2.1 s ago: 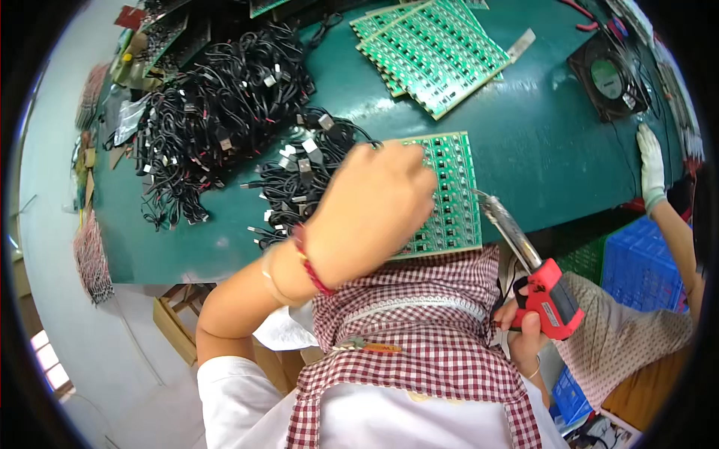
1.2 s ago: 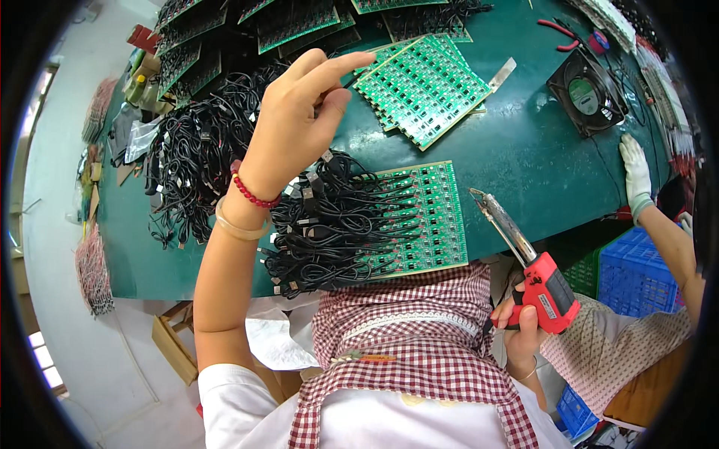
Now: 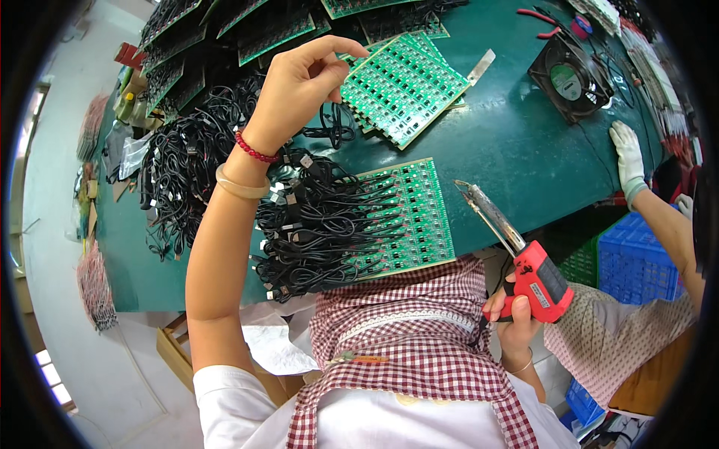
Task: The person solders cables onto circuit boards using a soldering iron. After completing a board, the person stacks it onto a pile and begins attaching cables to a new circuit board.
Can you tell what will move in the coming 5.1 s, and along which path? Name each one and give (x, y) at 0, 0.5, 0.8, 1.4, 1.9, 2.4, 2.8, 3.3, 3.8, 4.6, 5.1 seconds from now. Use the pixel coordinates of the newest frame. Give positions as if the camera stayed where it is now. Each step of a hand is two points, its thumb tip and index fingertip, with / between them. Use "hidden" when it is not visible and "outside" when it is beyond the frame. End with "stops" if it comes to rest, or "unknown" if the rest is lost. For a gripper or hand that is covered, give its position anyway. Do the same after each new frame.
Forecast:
red soldering gun: (530, 265) (531, 261) (528, 256) (530, 253) (529, 254) (529, 254) (529, 254) (531, 257) (510, 293) (505, 298) (501, 308)
coiled black USB cable: (330, 123) (314, 103) (250, 92) (288, 153) (312, 175) (324, 199) (332, 224) (339, 211) (327, 195) (334, 194) (334, 193)
left hand: (346, 68)/(364, 58) (304, 35)/(324, 18) (248, 18)/outside (307, 107)/(314, 101) (324, 120)/(332, 115) (341, 150)/(352, 146) (349, 172)/(364, 159) (373, 216)/(406, 195) (394, 239)/(396, 237) (400, 239)/(399, 237) (401, 242)/(400, 239)
right hand: (523, 296)/(511, 277) (522, 292)/(512, 272) (522, 288)/(510, 270) (524, 284)/(511, 266) (523, 285)/(509, 269) (519, 288)/(508, 266) (523, 286)/(508, 268) (524, 290)/(511, 270) (500, 329)/(490, 310) (491, 334)/(483, 325) (488, 343)/(480, 333)

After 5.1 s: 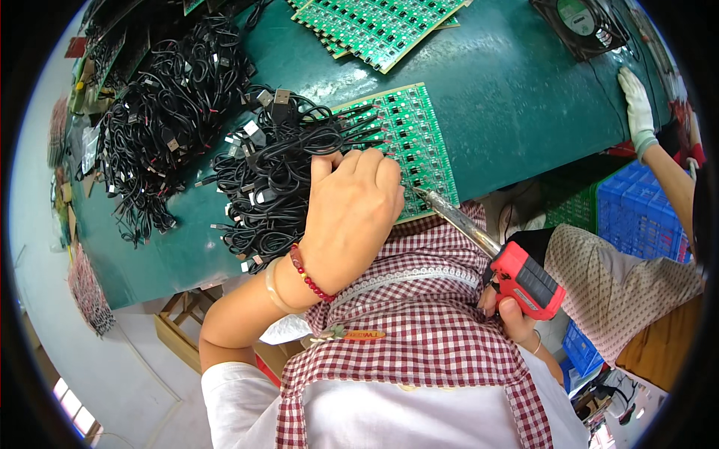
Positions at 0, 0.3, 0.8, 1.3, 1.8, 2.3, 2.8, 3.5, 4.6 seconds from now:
red soldering gun: (511, 263) (507, 263) (511, 261) (544, 237) (549, 224) (552, 206) (542, 206) (551, 188) (519, 237)
coiled black USB cable: (306, 137) (304, 137) (302, 141) (299, 146) (295, 152) (295, 152) (295, 152) hidden hidden
coiled black USB cable: hidden hidden hidden hidden hidden (223, 141) (151, 173) (289, 199) (290, 195)
right hand: (499, 303)/(488, 290) (494, 303)/(484, 296) (501, 300)/(487, 291) (537, 277)/(521, 246) (541, 264)/(523, 233) (549, 252)/(524, 220) (543, 257)/(504, 218) (553, 231)/(516, 199) (521, 281)/(506, 248)

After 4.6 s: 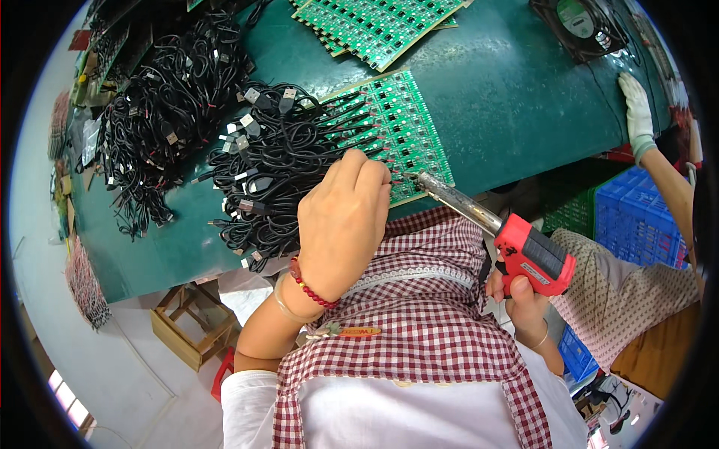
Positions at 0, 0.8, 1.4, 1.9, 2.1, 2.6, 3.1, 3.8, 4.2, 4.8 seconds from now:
red soldering gun: (515, 237) (522, 236) (516, 249) (509, 252) (516, 252) (514, 249) (536, 241) (554, 226) (555, 214) (558, 208)
coiled black USB cable: hidden hidden hidden hidden hidden hidden hidden (205, 75) (141, 104) (277, 197)
left hand: (382, 184)/(379, 183) (383, 181)/(383, 179) (390, 184)/(385, 183) (390, 185)/(384, 182) (392, 185)/(384, 184) (393, 181)/(387, 179) (393, 189)/(389, 186) (212, 77)/(214, 72) (130, 64)/(149, 48) (350, 163)/(363, 149)
right hand: (516, 282)/(501, 248) (514, 283)/(503, 248) (513, 292)/(502, 259) (503, 294)/(488, 272) (508, 294)/(493, 267) (508, 291)/(494, 265) (533, 284)/(516, 247) (551, 267)/(532, 233) (554, 259)/(531, 222) (559, 256)/(529, 219)

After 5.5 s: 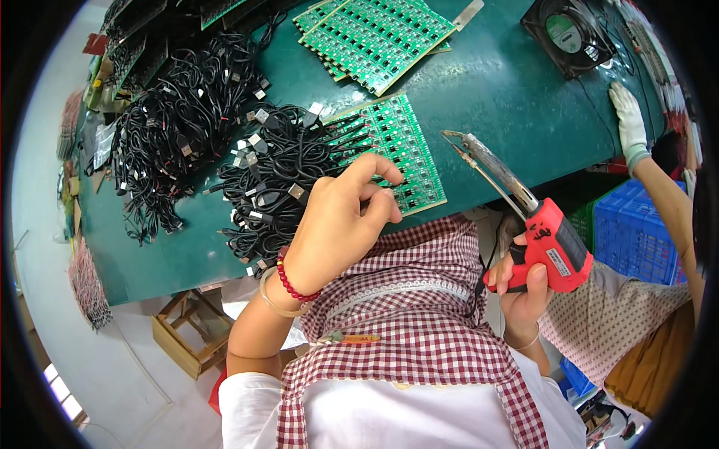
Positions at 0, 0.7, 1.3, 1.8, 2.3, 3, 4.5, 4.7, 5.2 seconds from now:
red soldering gun: (545, 224) (541, 223) (518, 257) (506, 264) (516, 265) (516, 265) (500, 274) (509, 275) (522, 265)
left hand: (385, 193)/(393, 177) (382, 198)/(388, 180) (384, 213)/(385, 209) (384, 213)/(384, 210) (384, 212)/(385, 208) (386, 209)/(380, 208) (388, 210)/(386, 209) (387, 211)/(385, 210) (383, 219)/(381, 210)
right hand: (547, 266)/(520, 236) (543, 265)/(516, 236) (518, 298)/(502, 268) (502, 307)/(489, 282) (505, 306)/(494, 287) (512, 305)/(498, 275) (490, 310)/(478, 304) (497, 312)/(483, 308) (512, 302)/(499, 275)

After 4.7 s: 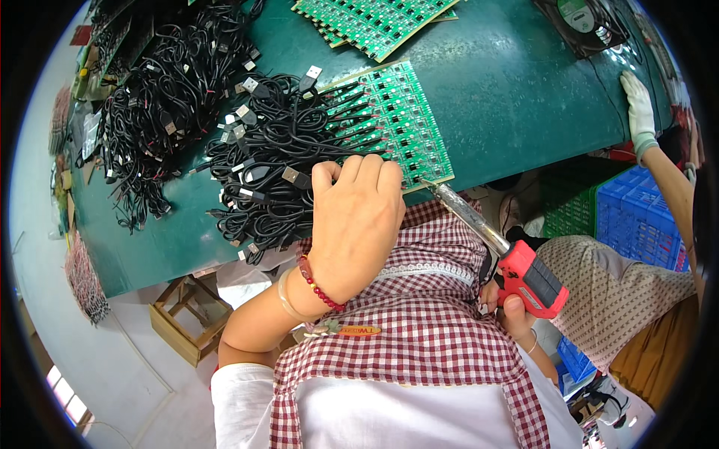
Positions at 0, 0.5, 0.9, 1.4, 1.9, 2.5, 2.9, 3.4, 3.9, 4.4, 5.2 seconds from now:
red soldering gun: (519, 262) (533, 251) (575, 208) (571, 185) (568, 185) (569, 182) (567, 183) (562, 181) (528, 181) (498, 183) (509, 190)
green circuit board with attached cables: (383, 131) (383, 131) (373, 135) (348, 174) stops
coiled black USB cable: (294, 195) (287, 194) (278, 213) (266, 237) stops
coiled black USB cable: hidden hidden hidden hidden (157, 64) (246, 119) (258, 128) (253, 115) stops
left hand: (390, 190)/(388, 189) (386, 199)/(383, 189) (382, 172)/(346, 88) (254, 112)/(248, 80) (141, 10)/(148, 5) (292, 28)/(308, 26) (312, 40)/(325, 26) (364, 112)/(366, 105) (366, 112)/(362, 104) (371, 113)/(365, 106) (367, 112)/(359, 109)
right hand: (506, 302)/(490, 295) (523, 292)/(508, 261) (572, 253)/(547, 216) (572, 231)/(542, 195) (569, 233)/(538, 196) (572, 228)/(539, 196) (570, 228)/(538, 197) (562, 228)/(531, 196) (527, 225)/(505, 204) (495, 226)/(486, 210) (504, 239)/(490, 211)

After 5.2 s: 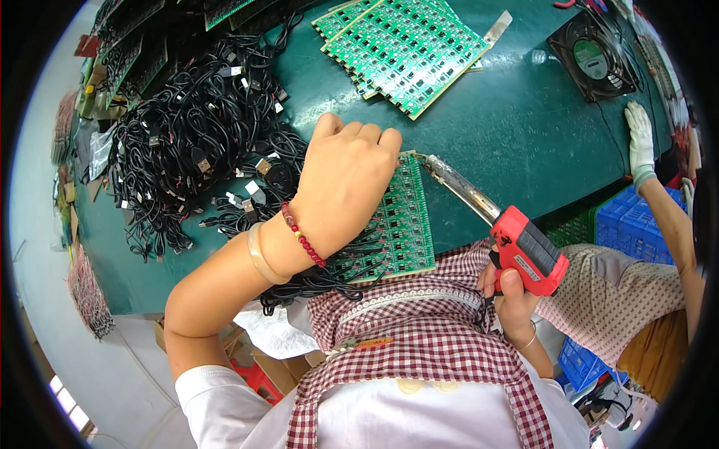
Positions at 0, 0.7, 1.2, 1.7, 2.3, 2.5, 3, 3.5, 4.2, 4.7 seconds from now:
red soldering gun: (512, 229) (500, 234) (505, 237) (528, 228) (535, 228) (540, 229) (543, 227) (551, 225) stops
coiled black USB cable: (282, 161) (284, 156) (286, 156) (299, 165) (291, 161) (304, 175) (304, 175) (304, 175) (304, 175) (321, 163)
coiled black USB cable: hidden hidden hidden hidden hidden (297, 147) (296, 169) (293, 176) (293, 177) (288, 165)
left hand: (389, 160)/(382, 157) (390, 160)/(385, 159) (391, 160)/(387, 159) (311, 105)/(303, 91) (359, 149)/(361, 145) (343, 102)/(344, 104) (331, 112)/(330, 125) (298, 168)/(294, 143) (297, 169)/(311, 151) (284, 167)/(301, 156)
right hand: (508, 273)/(495, 246) (491, 276)/(484, 252) (500, 277)/(488, 253) (524, 267)/(509, 243) (530, 267)/(514, 244) (535, 266)/(519, 243) (539, 264)/(522, 241) (545, 262)/(528, 238) stops

